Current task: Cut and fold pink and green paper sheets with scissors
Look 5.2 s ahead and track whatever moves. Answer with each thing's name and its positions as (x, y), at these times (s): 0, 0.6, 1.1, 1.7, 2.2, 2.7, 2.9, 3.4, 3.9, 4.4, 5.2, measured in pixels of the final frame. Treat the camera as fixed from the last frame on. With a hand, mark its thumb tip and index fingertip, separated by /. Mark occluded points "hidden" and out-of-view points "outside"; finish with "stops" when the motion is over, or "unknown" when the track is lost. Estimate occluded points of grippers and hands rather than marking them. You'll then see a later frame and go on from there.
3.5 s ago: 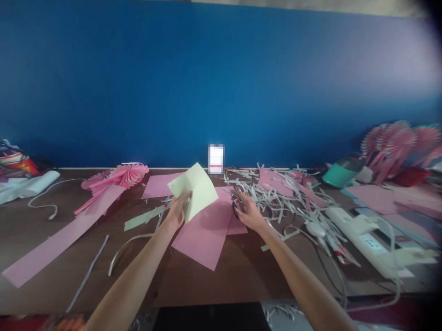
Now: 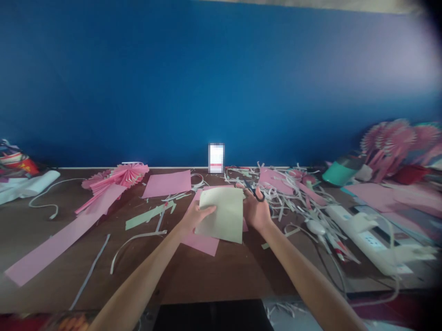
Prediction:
light green paper sheet: (222, 212) (214, 206) (210, 204) (201, 188) (199, 186) (200, 187) (200, 187) (200, 187) (200, 187) (200, 187) (203, 190)
black-handled scissors: (254, 191) (261, 188) (251, 191) (240, 198) (238, 200) (235, 201) stops
left hand: (212, 208)/(210, 202) (208, 203)/(199, 214) (203, 199)/(202, 200) (200, 195)/(196, 189) (197, 194)/(192, 189) (198, 195)/(193, 188) stops
right hand: (256, 187)/(240, 186) (265, 184)/(257, 182) (253, 188)/(246, 184) (240, 197)/(235, 196) unknown

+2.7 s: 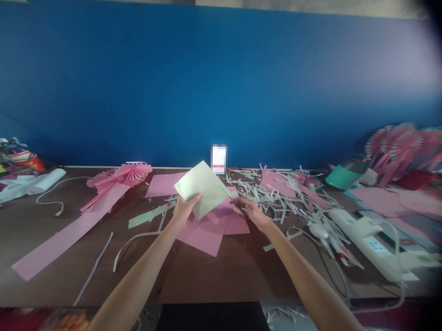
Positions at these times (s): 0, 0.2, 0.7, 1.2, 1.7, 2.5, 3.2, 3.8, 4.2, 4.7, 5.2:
light green paper sheet: (202, 188) (202, 187) (202, 187) (202, 188) (202, 188) (205, 190) (209, 194) (209, 194) (208, 194) (208, 195) (213, 200)
left hand: (200, 195)/(195, 188) (200, 195)/(195, 188) (199, 195)/(194, 190) (199, 195)/(194, 188) (199, 195)/(194, 188) (202, 196)/(196, 188) (207, 199)/(201, 189) (206, 199)/(202, 189) (205, 197)/(203, 191) (203, 196)/(201, 189) (206, 199)/(204, 191)

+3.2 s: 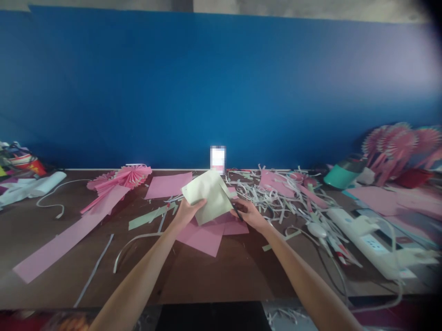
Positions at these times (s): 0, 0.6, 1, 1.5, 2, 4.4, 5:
light green paper sheet: (209, 196) (208, 196) (207, 195) (208, 197) (212, 202) (149, 191) (149, 191)
black-handled scissors: (235, 207) (235, 207) (235, 206) (235, 207) (236, 207) (243, 200) (241, 198)
left hand: (206, 200)/(201, 191) (206, 200)/(201, 191) (204, 199)/(202, 193) (203, 198)/(200, 190) (206, 200)/(203, 193) (219, 202)/(225, 212) (246, 234)/(260, 245)
right hand: (231, 212)/(228, 204) (231, 211)/(227, 204) (232, 211)/(227, 205) (231, 212)/(227, 204) (232, 210)/(227, 205) (240, 198)/(239, 195) (239, 199)/(238, 196)

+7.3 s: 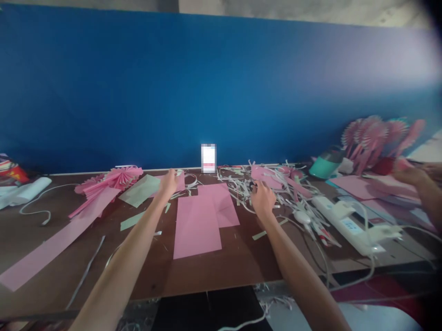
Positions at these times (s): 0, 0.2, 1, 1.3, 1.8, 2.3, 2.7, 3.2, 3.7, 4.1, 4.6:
pink paper sheet: (197, 224) (197, 224) (206, 229) (215, 228) (217, 222) (213, 226) (213, 226) (214, 232) (214, 230) stops
thin light green paper strips: (178, 173) (163, 177) (157, 186) stops
thin white tape roll: hidden hidden hidden hidden (229, 191) (213, 197) (212, 201) (218, 194) (220, 196) (231, 188) (218, 195)
left hand: (178, 177)/(176, 175) (166, 180)/(161, 175) (205, 219)/(216, 215) (214, 219)/(216, 211) (216, 212)/(210, 205) (205, 195)/(205, 198) (205, 196)/(206, 189) (209, 200)/(210, 196) (201, 195)/(202, 205) (207, 200)/(205, 206) (214, 204)/(213, 188)
right hand: (256, 187)/(254, 183) (260, 190)/(258, 186) (242, 200)/(245, 199) (241, 188)/(239, 188) (242, 185)/(236, 190) (221, 190)/(219, 187) (220, 195)/(216, 191) (226, 190)/(223, 186) (228, 191)/(226, 187) (236, 184)/(237, 180) (226, 190)/(225, 190)

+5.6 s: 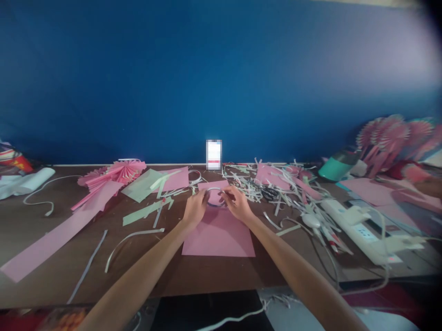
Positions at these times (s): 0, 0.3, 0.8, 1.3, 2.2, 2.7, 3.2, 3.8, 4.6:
thin white tape roll: (215, 197) (210, 193) (213, 190) (219, 190) (219, 189) (218, 191) (221, 190) (213, 193) (212, 194)
left hand: (209, 195)/(211, 192) (203, 192)/(204, 200) (204, 191)/(205, 182) (216, 200)/(210, 183) (219, 201)/(210, 181) (219, 202)/(215, 187) (217, 202)/(217, 187) (213, 196)/(210, 181) unknown
right hand: (224, 195)/(222, 192) (217, 204)/(216, 193) (223, 195)/(221, 186) (231, 188)/(231, 187) (232, 188)/(229, 183) (226, 197)/(222, 182) (222, 199)/(216, 194) (221, 209)/(216, 212) (221, 197)/(216, 194)

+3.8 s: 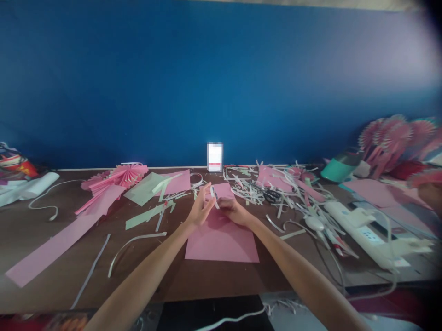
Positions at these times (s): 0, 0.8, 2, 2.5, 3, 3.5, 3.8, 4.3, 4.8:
right hand: (223, 211)/(218, 215) (223, 199)/(218, 197) (220, 203)/(217, 204) (226, 207)/(222, 208) (223, 204)/(221, 208) (223, 202)/(218, 203) (226, 203)/(219, 204) (224, 200)/(220, 198) (224, 197)/(224, 200)

